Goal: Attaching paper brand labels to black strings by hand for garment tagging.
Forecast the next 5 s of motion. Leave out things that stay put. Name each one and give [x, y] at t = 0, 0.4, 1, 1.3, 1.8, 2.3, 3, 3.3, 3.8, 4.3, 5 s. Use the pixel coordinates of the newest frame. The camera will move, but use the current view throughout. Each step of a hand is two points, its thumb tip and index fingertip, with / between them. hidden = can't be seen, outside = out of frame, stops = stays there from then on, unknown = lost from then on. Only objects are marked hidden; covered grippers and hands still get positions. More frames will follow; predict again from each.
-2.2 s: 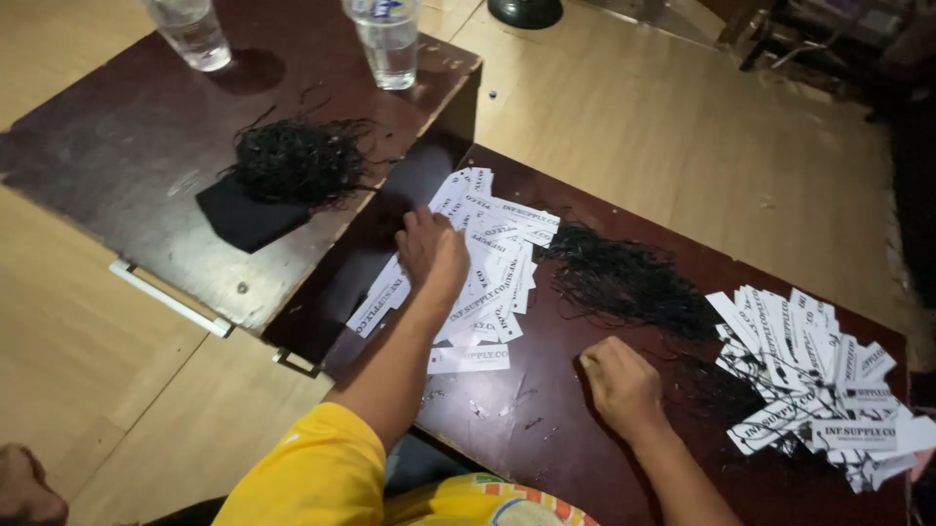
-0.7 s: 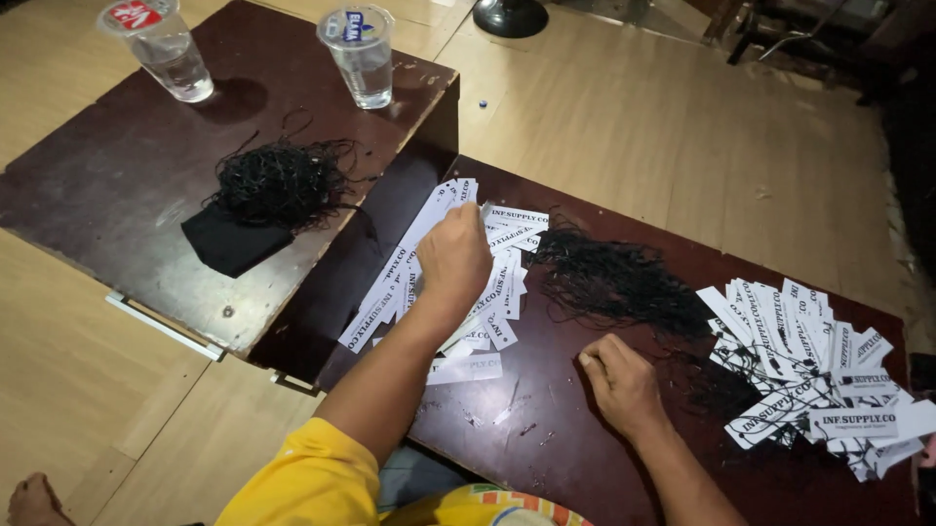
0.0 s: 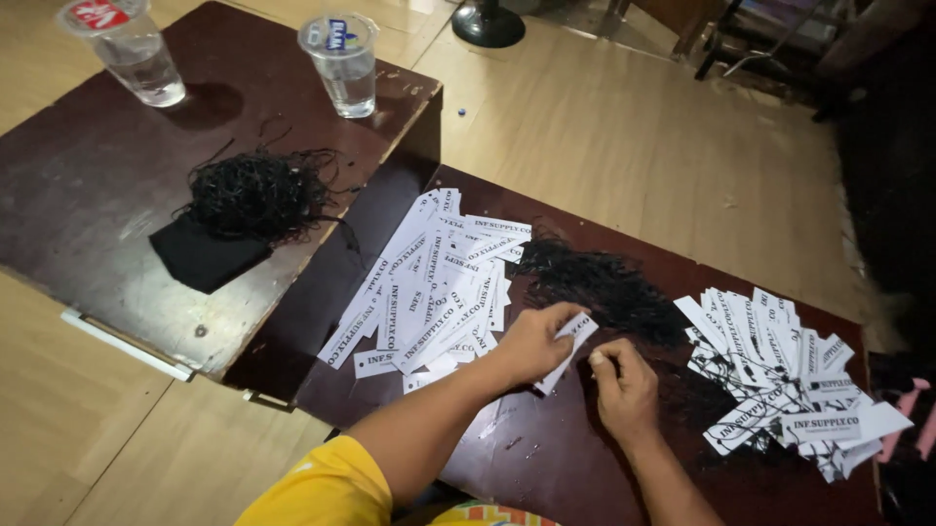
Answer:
white paper brand label: [566, 354] [573, 354] [582, 369] [618, 351] [573, 339] [579, 368] [574, 379] [576, 382] [589, 389] [592, 392] [581, 365]
left hand: [566, 338]/[586, 312] [583, 337]/[602, 326] [592, 344]/[609, 342] [595, 363]/[621, 319] [576, 311]/[584, 293] [593, 342]/[608, 338] [593, 349]/[609, 352] [597, 349]/[606, 354] [594, 358]/[598, 355] [598, 356]/[594, 361] [586, 354]/[590, 360]
right hand: [600, 355]/[595, 360] [623, 348]/[617, 352] [626, 349]/[624, 354] [648, 351]/[645, 352] [598, 361]/[595, 368] [617, 351]/[617, 357] [614, 360]/[612, 365] [612, 362]/[608, 367] [606, 364]/[604, 364] [607, 362]/[605, 369] [585, 379]/[599, 355]

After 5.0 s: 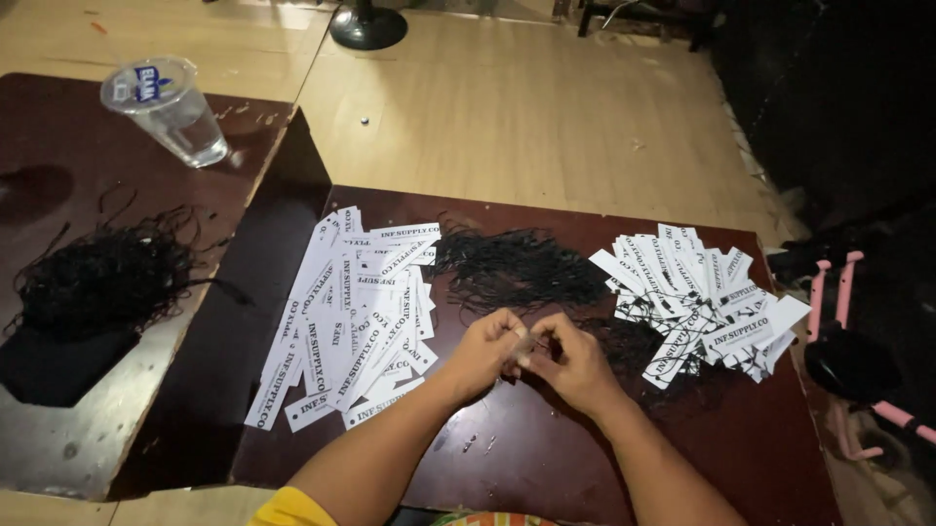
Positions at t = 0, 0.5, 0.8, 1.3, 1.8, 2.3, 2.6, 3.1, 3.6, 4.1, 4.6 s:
white paper brand label: [519, 348] [550, 304] [569, 285] [573, 282] [565, 283] [569, 282] [579, 273] [620, 262] [791, 333] [755, 331] [736, 328]
thin black string: [529, 342] [517, 318] [540, 333] [532, 314] [542, 322] [556, 345] [561, 348] [564, 336] hidden hidden hidden
left hand: [522, 335]/[527, 339] [491, 300]/[485, 307] [531, 341]/[515, 338] [507, 310]/[501, 322] [525, 319]/[507, 330] [543, 364]/[549, 352] [546, 360]/[541, 360] [535, 337]/[536, 304] [527, 342]/[526, 312] stops
right hand: [527, 359]/[533, 333] [540, 333]/[539, 331] [558, 318]/[557, 319] [563, 315]/[562, 319] [567, 313]/[568, 323] [577, 307]/[574, 321] [577, 316]/[579, 305] [623, 305]/[635, 289] [790, 376]/[816, 359] [765, 366]/[780, 353] [750, 341]/[767, 327]

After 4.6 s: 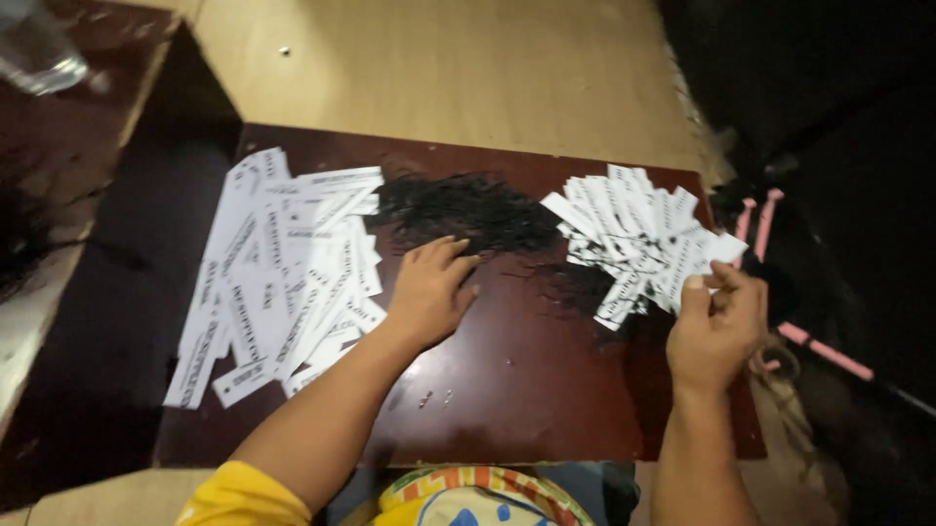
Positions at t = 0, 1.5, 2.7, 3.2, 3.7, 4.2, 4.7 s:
thin black string: hidden [499, 254] [502, 257] [500, 254] [492, 276] [512, 259] [527, 252]
left hand: [477, 290]/[478, 262] [472, 278]/[475, 267] [480, 289]/[475, 278] [479, 289]/[478, 275] [494, 302]/[494, 253] [473, 269]/[472, 266] [449, 253]/[449, 254]
right hand: [698, 281]/[715, 266] [527, 269]/[528, 260] [528, 263]/[535, 259] [530, 260]/[523, 251] [499, 277]/[492, 271] [555, 250]/[554, 243] [606, 234]/[616, 223]

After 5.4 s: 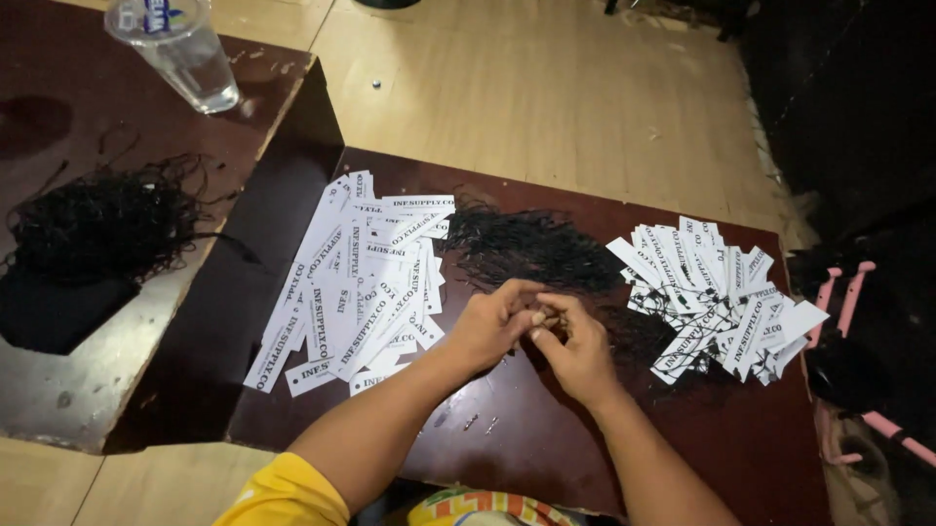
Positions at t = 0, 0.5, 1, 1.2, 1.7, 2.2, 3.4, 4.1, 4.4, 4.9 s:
white paper brand label: hidden hidden hidden hidden hidden [336, 225] [536, 333] [533, 329] [531, 328] [531, 345]
thin black string: [541, 317] [539, 315] [532, 327] [533, 329] [497, 369] [500, 366] [556, 307] [559, 301] [558, 302] [549, 310]
left hand: [541, 317]/[545, 291] [535, 312]/[546, 302] [527, 314]/[544, 294] [519, 301]/[531, 288] [366, 254]/[338, 255] [352, 245]/[336, 243] [553, 317]/[562, 309] [541, 311]/[551, 292] [545, 311]/[554, 290] [540, 312]/[545, 309]
right hand: [540, 331]/[542, 300] [544, 321]/[542, 322] [537, 330]/[535, 335] [537, 324]/[533, 329] [500, 359]/[505, 372] [505, 357]/[508, 368] [566, 307]/[562, 312] [567, 302]/[563, 304] [560, 302]/[560, 304] [553, 315]/[550, 323]

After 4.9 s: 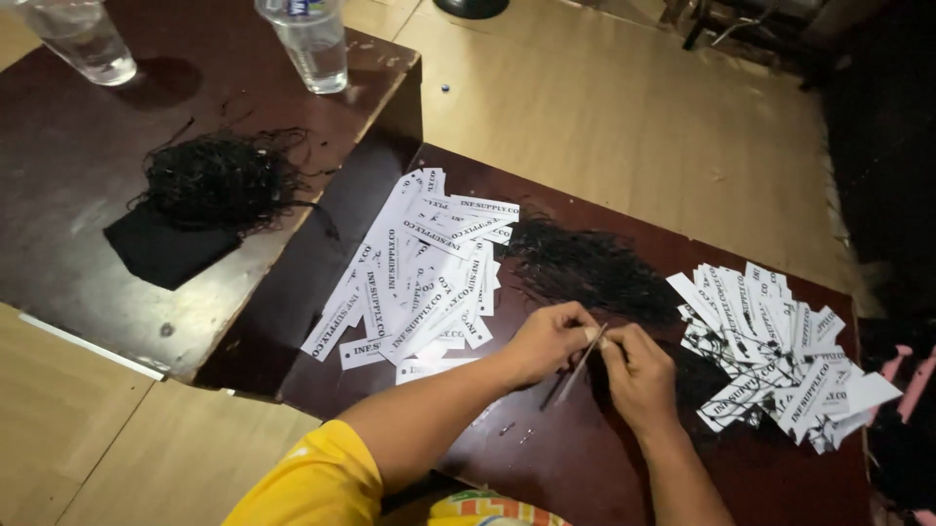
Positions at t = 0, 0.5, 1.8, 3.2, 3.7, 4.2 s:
white paper brand label: [579, 365] [591, 379] [679, 294] [813, 448] stops
left hand: [593, 334]/[598, 332] [593, 339]/[594, 340] [571, 308]/[558, 301] [584, 323]/[589, 316] [586, 318]/[590, 313] [588, 341]/[585, 327]
right hand: [607, 339]/[603, 346] [613, 350]/[612, 357] [661, 322]/[658, 322] [821, 468]/[840, 471] [680, 321]/[676, 311] [635, 334]/[629, 322]

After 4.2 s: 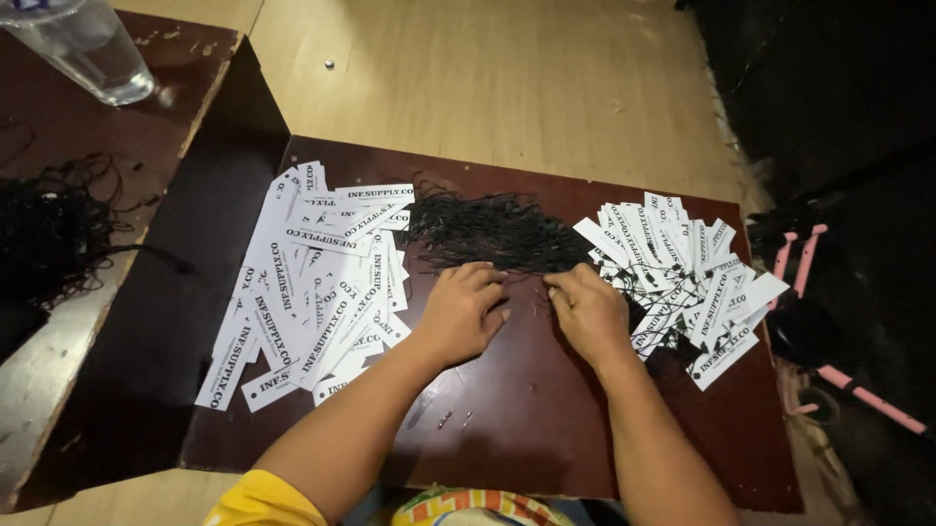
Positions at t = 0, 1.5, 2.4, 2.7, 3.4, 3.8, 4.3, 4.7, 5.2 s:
right hand: [553, 293]/[545, 282] [551, 287]/[549, 282] [539, 293]/[540, 284] [538, 294]/[543, 292] [549, 285]/[548, 281] [536, 287]/[536, 284] [535, 289]/[545, 289] [535, 288]/[545, 291] [545, 291]/[546, 296]

